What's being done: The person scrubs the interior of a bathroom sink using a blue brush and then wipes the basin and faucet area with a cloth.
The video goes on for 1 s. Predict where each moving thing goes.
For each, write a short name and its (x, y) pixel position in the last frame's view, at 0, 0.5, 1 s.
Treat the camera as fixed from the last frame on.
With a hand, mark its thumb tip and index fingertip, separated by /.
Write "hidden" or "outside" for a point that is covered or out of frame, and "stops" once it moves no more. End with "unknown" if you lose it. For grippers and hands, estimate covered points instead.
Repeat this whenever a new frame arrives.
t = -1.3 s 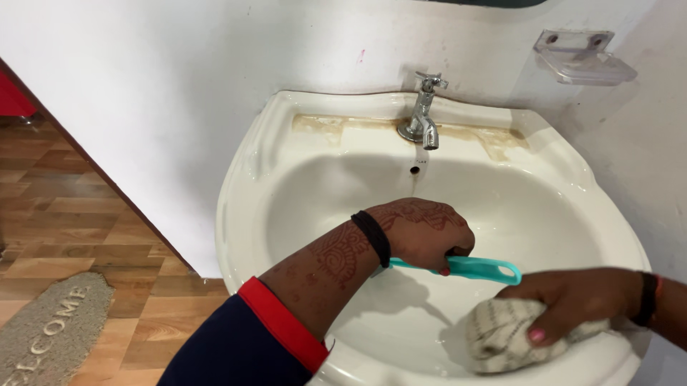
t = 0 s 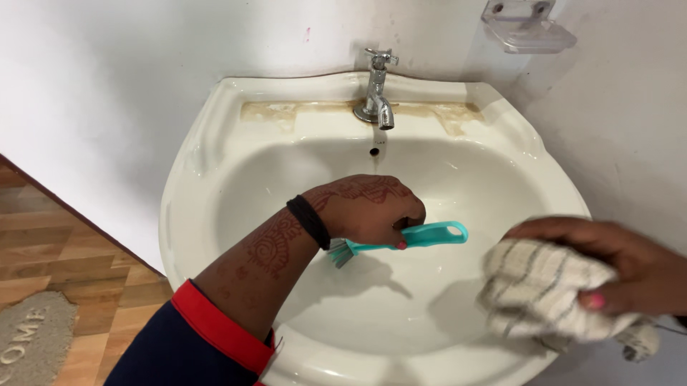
turquoise scrub brush: (399, 239) (399, 230) (393, 195)
white checked cloth: (547, 289) (522, 301) (369, 318)
left hand: (402, 250)/(404, 230) (400, 238)/(402, 218) (393, 203)/(391, 186)
right hand: (578, 307)/(509, 251) (530, 309)/(504, 264) (380, 351)/(356, 275)

